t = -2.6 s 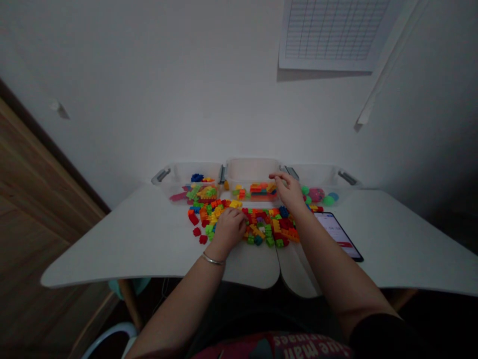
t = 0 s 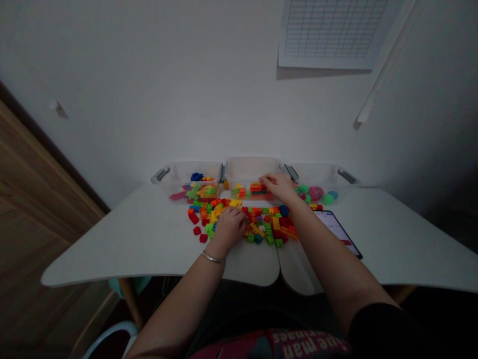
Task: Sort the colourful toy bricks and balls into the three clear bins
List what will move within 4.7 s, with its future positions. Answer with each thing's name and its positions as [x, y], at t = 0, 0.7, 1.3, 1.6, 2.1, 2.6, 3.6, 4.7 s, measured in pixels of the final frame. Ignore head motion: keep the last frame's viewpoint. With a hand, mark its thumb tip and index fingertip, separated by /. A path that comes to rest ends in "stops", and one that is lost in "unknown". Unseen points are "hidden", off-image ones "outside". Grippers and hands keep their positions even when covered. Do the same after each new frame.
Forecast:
small orange toy brick: hidden hidden hidden [268, 214] [269, 209] [254, 215] [266, 183] hidden
left hand: [243, 221]/[246, 222] [243, 221]/[247, 222] [244, 220]/[248, 223] [244, 221]/[248, 223] [250, 219]/[251, 208] [249, 218]/[248, 214] [245, 220]/[248, 221] [246, 221]/[249, 222]
right hand: [262, 179]/[260, 181] [264, 212]/[263, 210] [265, 217]/[267, 215] [267, 216]/[267, 212] [263, 209]/[264, 208] [249, 218]/[252, 214] [265, 177]/[265, 179] [279, 219]/[270, 215]

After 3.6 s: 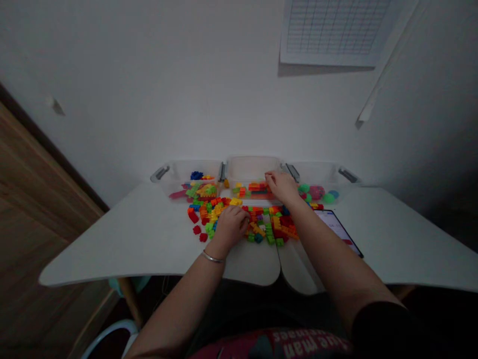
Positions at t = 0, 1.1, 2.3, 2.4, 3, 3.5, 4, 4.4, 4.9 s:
light green toy brick: hidden hidden hidden hidden [279, 217] [279, 215] [277, 210] [252, 216] [225, 195]
left hand: [246, 219]/[248, 220] [247, 220]/[250, 222] [246, 220]/[251, 217] [246, 220]/[252, 216] [246, 221]/[252, 217] [246, 221]/[252, 217] [247, 218]/[251, 209] [250, 217]/[251, 215] [225, 196]/[223, 196]
right hand: [266, 176]/[266, 178] [279, 218]/[270, 214] [263, 218]/[251, 207] [265, 218]/[252, 208] [275, 220]/[275, 215] [275, 217]/[274, 216] [269, 209]/[266, 208] [257, 219]/[254, 216] [258, 222]/[254, 215]

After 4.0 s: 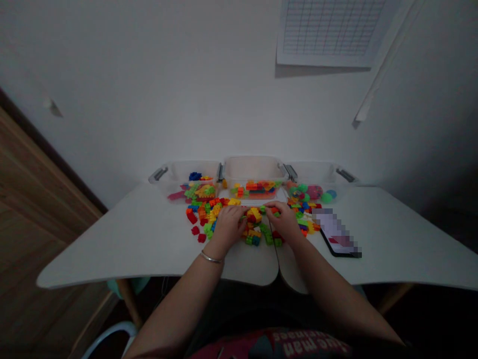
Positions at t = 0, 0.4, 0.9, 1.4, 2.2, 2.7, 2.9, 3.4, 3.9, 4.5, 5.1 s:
long yellow toy brick: [254, 212] [254, 212] [254, 212] [254, 212] [254, 212] [257, 211] [255, 210] [255, 210] [259, 203] [264, 175] [255, 186]
light green toy brick: [274, 210] [249, 216] [222, 196] [200, 176] hidden hidden hidden hidden hidden hidden hidden
left hand: [245, 218]/[249, 210] [247, 218]/[249, 215] [223, 197]/[220, 197] [199, 175]/[198, 177] [214, 184]/[216, 180] [246, 217]/[251, 213] [247, 218]/[252, 213] [248, 220]/[251, 215] [249, 221]/[253, 216] [245, 220]/[248, 220] [245, 220]/[248, 220]
right hand: [267, 209]/[264, 208] [255, 219]/[252, 217] [256, 222]/[252, 216] [257, 223]/[252, 217] [257, 222]/[253, 213] [258, 219]/[254, 208] [257, 218]/[254, 208] [258, 215]/[256, 210] [264, 209]/[263, 203] [272, 177]/[265, 174] [259, 178]/[260, 182]

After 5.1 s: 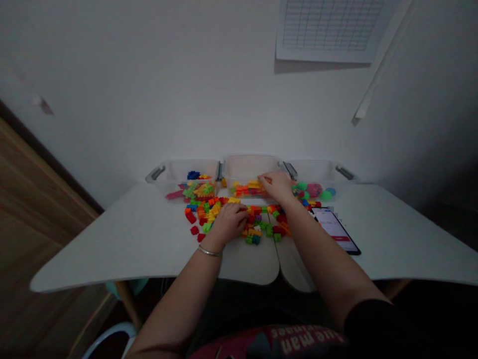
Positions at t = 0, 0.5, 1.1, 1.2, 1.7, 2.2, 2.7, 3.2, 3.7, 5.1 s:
red toy brick: hidden hidden [254, 216] [254, 216] [258, 214] [257, 212] [278, 170] [263, 184] hidden hidden
right hand: [259, 177]/[260, 180] [268, 186]/[262, 183] [250, 221]/[252, 216] [250, 221]/[252, 217] [255, 217]/[253, 211] [259, 217]/[253, 214] [278, 173]/[271, 168] [263, 176]/[265, 182] [265, 178]/[260, 177] [248, 212]/[246, 208]

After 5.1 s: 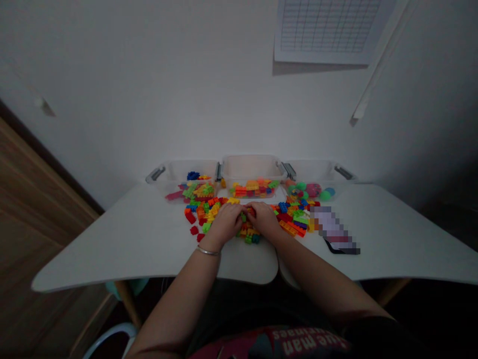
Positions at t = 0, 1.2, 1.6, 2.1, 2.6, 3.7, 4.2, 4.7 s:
red-orange toy brick: [250, 210] [264, 179] [262, 184] [261, 183] [261, 183] [261, 183] [261, 183] hidden
small purple toy brick: hidden hidden hidden hidden hidden [263, 209] [278, 186] [261, 177]
right hand: [247, 212]/[245, 208] [269, 177]/[264, 179] [261, 176]/[265, 182] [265, 179]/[259, 178] [257, 211]/[254, 210] [262, 212]/[264, 214] [274, 189]/[276, 183] [261, 175]/[256, 173]

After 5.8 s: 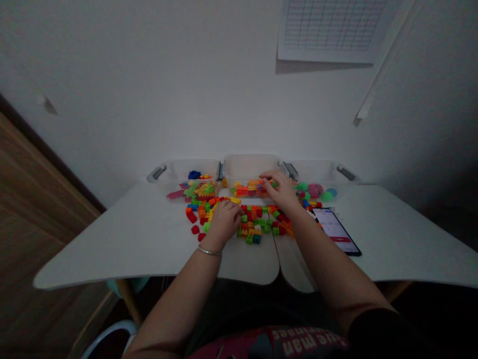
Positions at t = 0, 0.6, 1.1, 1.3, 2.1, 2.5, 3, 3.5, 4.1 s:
thin orange toy brick: [259, 209] [259, 209] [259, 209] [259, 209] [261, 211] [262, 211] [270, 186] [262, 173] [258, 183]
right hand: [265, 180]/[258, 179] [261, 214]/[260, 213] [262, 215]/[263, 214] [261, 215]/[261, 212] [260, 216]/[260, 212] [260, 216]/[262, 213] [269, 189]/[268, 187] [262, 173]/[257, 173] [259, 175]/[261, 181]

